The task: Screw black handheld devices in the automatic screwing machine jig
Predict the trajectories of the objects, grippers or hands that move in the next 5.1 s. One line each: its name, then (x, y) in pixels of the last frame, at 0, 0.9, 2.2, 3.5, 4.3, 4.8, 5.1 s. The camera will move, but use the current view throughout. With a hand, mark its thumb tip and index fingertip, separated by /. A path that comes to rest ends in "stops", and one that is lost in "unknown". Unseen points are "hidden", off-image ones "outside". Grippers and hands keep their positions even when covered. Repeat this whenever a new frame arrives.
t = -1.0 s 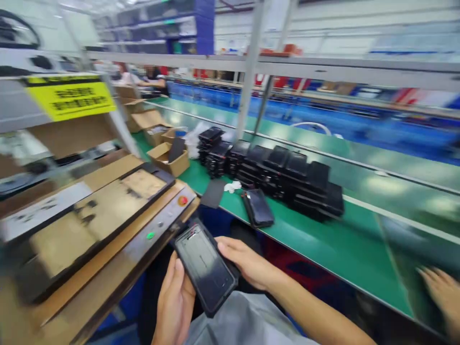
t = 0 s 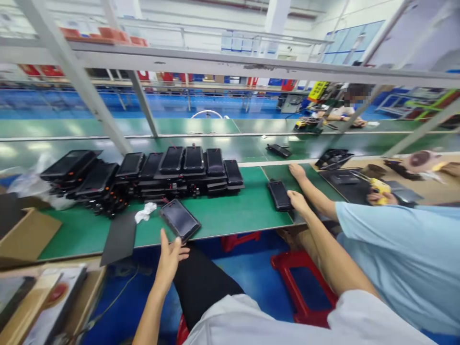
black handheld device: (180, 219) (168, 227) hidden hidden hidden hidden hidden
left hand: (181, 237)/(160, 232) (157, 246)/(151, 233) outside outside unknown
right hand: (285, 190)/(284, 194) (172, 225)/(176, 221) unknown

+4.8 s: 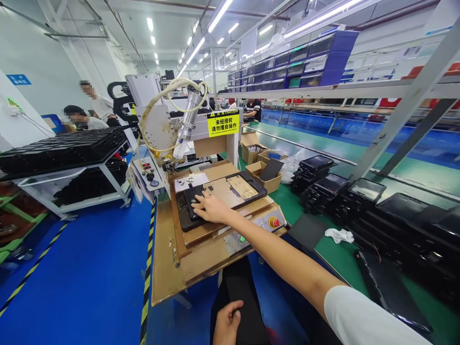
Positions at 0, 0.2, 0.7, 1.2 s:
black foam sheet: (242, 297) (244, 297) (243, 309) (246, 306)
right hand: (195, 210)/(191, 206) (193, 214)/(191, 208) (248, 261)/(247, 260) (254, 260)/(254, 263)

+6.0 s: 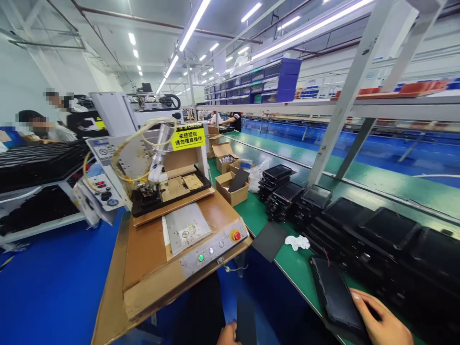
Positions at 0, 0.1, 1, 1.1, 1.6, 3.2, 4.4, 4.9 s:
black handheld device: (149, 199) (149, 199) hidden hidden hidden (140, 216) outside hidden
black handheld device: (336, 293) (334, 290) (324, 283) (325, 282) (329, 281) stops
black foam sheet: hidden (247, 334) (244, 328) (244, 327) (245, 328) (141, 297) hidden hidden
right hand: (351, 291)/(347, 290) (352, 292)/(346, 289) (331, 261)/(325, 258) (329, 265)/(323, 261) (328, 279)/(322, 268) (132, 216)/(149, 197) outside/(345, 338) unknown

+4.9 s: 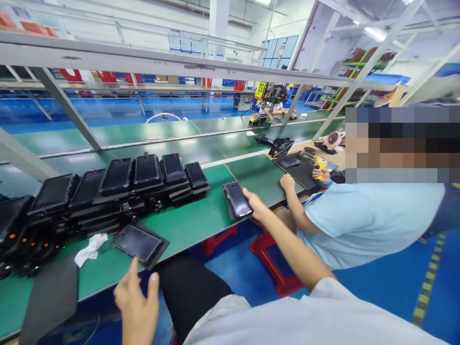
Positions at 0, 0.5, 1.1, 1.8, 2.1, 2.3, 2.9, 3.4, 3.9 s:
black handheld device: (138, 243) (138, 243) (139, 260) outside outside hidden hidden hidden hidden
black foam sheet: (157, 252) (157, 252) (134, 307) outside outside outside outside outside outside
left hand: (157, 268)/(136, 255) (149, 252)/(121, 259) (144, 270)/(123, 272) outside unknown

